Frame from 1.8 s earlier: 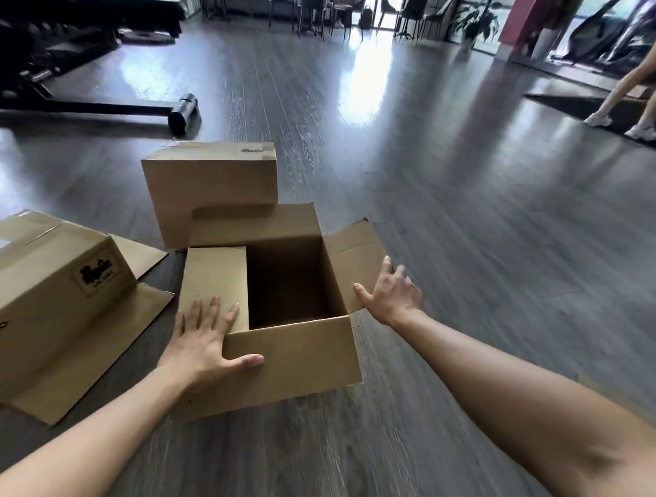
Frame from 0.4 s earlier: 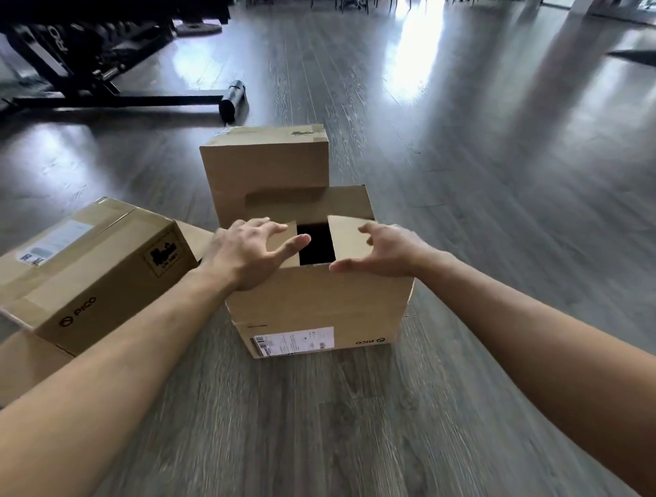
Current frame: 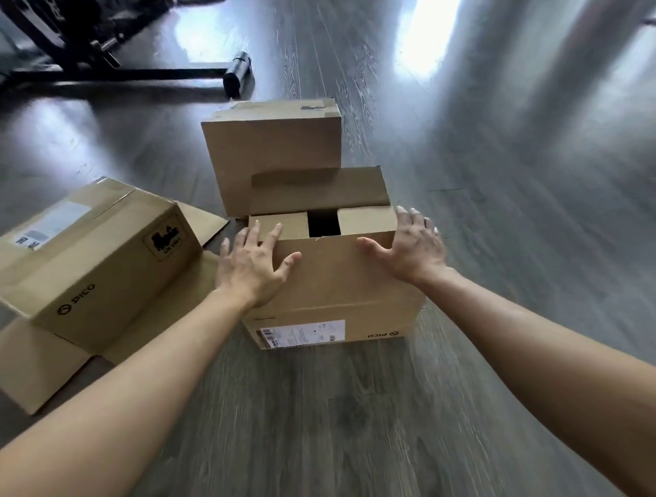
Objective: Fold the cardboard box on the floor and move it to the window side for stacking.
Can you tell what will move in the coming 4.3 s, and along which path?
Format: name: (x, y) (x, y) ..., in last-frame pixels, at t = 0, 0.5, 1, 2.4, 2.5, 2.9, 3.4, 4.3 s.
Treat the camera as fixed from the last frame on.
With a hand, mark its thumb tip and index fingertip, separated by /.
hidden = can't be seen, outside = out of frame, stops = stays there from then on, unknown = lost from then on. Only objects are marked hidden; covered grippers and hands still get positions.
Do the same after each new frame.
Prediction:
brown cardboard box: (328, 272) (324, 272) (320, 307) (325, 313) (325, 321) (331, 324) (326, 318) (327, 317)
left hand: (297, 252)/(277, 223) (299, 271)/(279, 242) (296, 310)/(269, 282) (264, 237)/(248, 229) (277, 265)/(257, 252) (323, 319)/(298, 273) (315, 317)/(299, 279) (264, 298)/(256, 323)
right hand: (359, 237)/(401, 209) (359, 252)/(395, 229) (359, 284)/(394, 253) (367, 290)/(420, 246) (371, 281)/(430, 236) (357, 293)/(375, 244) (359, 296)/(370, 261) (373, 281)/(395, 297)

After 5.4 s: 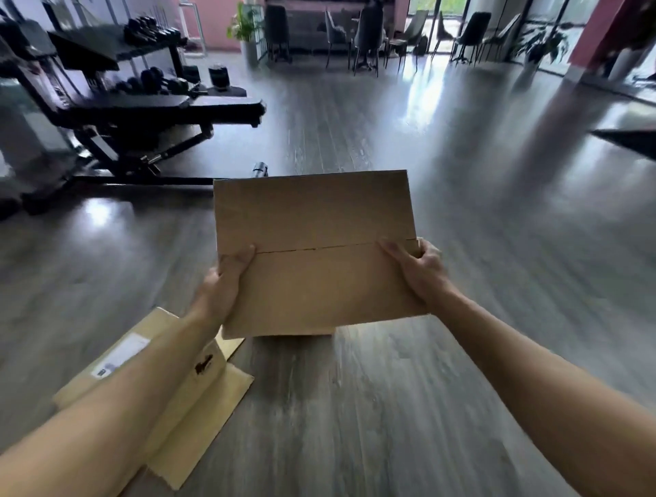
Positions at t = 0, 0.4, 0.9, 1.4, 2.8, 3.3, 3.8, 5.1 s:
brown cardboard box: (320, 254) outside hidden hidden hidden hidden hidden hidden
left hand: (249, 245)/(251, 255) outside unknown
right hand: (383, 238)/(392, 249) outside unknown

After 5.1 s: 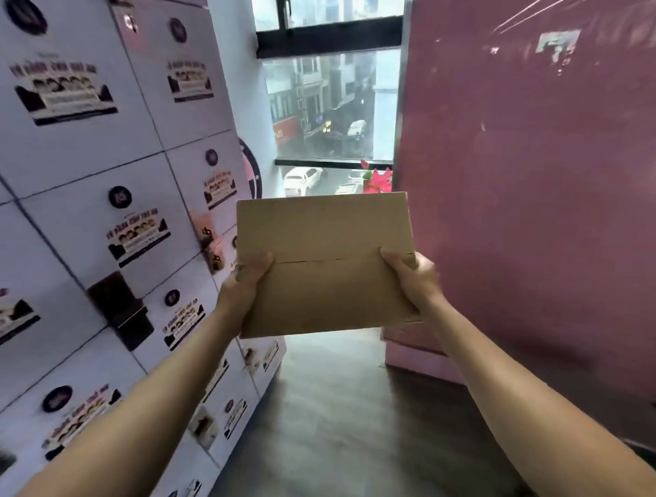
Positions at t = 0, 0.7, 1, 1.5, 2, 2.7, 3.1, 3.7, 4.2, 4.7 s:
brown cardboard box: (326, 264) (315, 169) (318, 156) (306, 140) (304, 142) (297, 164) (299, 180) (301, 195) (299, 192) (291, 192)
left hand: (272, 248)/(267, 255) (289, 162)/(284, 174) (296, 148)/(293, 158) (291, 136)/(285, 144) (292, 139)/(288, 149) (289, 167)/(286, 176) (291, 186)/(285, 194) (293, 201)/(285, 208) (302, 204)/(301, 201) (292, 203)/(290, 198)
right hand: (381, 245)/(386, 253) (343, 162)/(349, 173) (340, 149)/(348, 159) (323, 135)/(327, 144) (319, 142)/(323, 152) (311, 171)/(317, 180) (312, 187)/(318, 194) (313, 201)/(319, 206) (316, 204)/(322, 207) (306, 203)/(309, 206)

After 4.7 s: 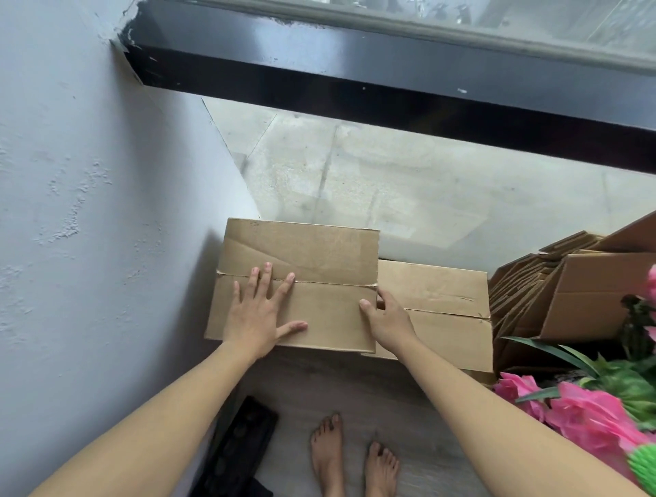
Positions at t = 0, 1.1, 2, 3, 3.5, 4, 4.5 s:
brown cardboard box: (297, 284) (319, 325) hidden hidden hidden hidden hidden
left hand: (306, 321)/(287, 269) (521, 452)/(494, 384) unknown
right hand: (363, 298)/(372, 285) outside unknown

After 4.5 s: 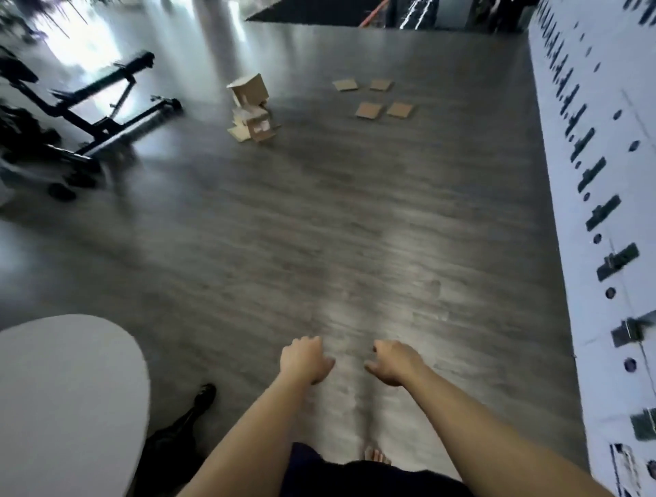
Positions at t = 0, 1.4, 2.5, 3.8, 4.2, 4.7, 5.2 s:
left hand: (331, 350)/(317, 341) (323, 118)/(314, 123) (319, 51)/(313, 57) (278, 30)/(273, 36) (262, 33)/(259, 39) (251, 34)/(249, 40) (248, 32)/(249, 39)
right hand: (365, 356)/(376, 349) (340, 116)/(346, 119) (329, 52)/(334, 55) (283, 27)/(285, 31) (264, 27)/(265, 31) (249, 32)/(248, 36) (243, 32)/(241, 37)

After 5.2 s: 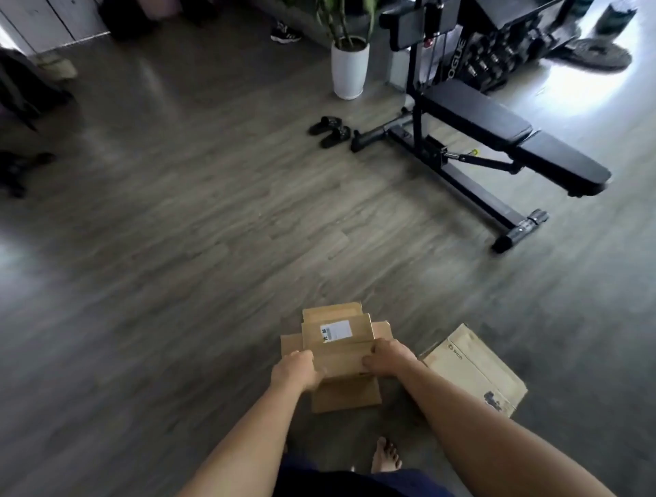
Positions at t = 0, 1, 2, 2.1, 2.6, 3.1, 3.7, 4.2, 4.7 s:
PICO cardboard box with shipping label and UN 3481 mark: (338, 348) (338, 348) (335, 325) (336, 327) (338, 298) (337, 300) (340, 310) (339, 314) (342, 290)
left hand: (326, 366)/(312, 361) (322, 346)/(300, 336) (321, 312)/(308, 312) (322, 314)/(310, 314) (326, 302)/(311, 292) (321, 321)/(305, 311) (299, 327)/(302, 325) (318, 310)/(312, 312) (320, 306)/(313, 298)
right hand: (364, 356)/(375, 351) (357, 338)/(374, 333) (355, 315)/(370, 317) (357, 317)/(372, 317) (362, 304)/(378, 293) (360, 326)/(374, 311) (382, 332)/(376, 325) (362, 312)/(370, 312) (364, 307)/(376, 295)

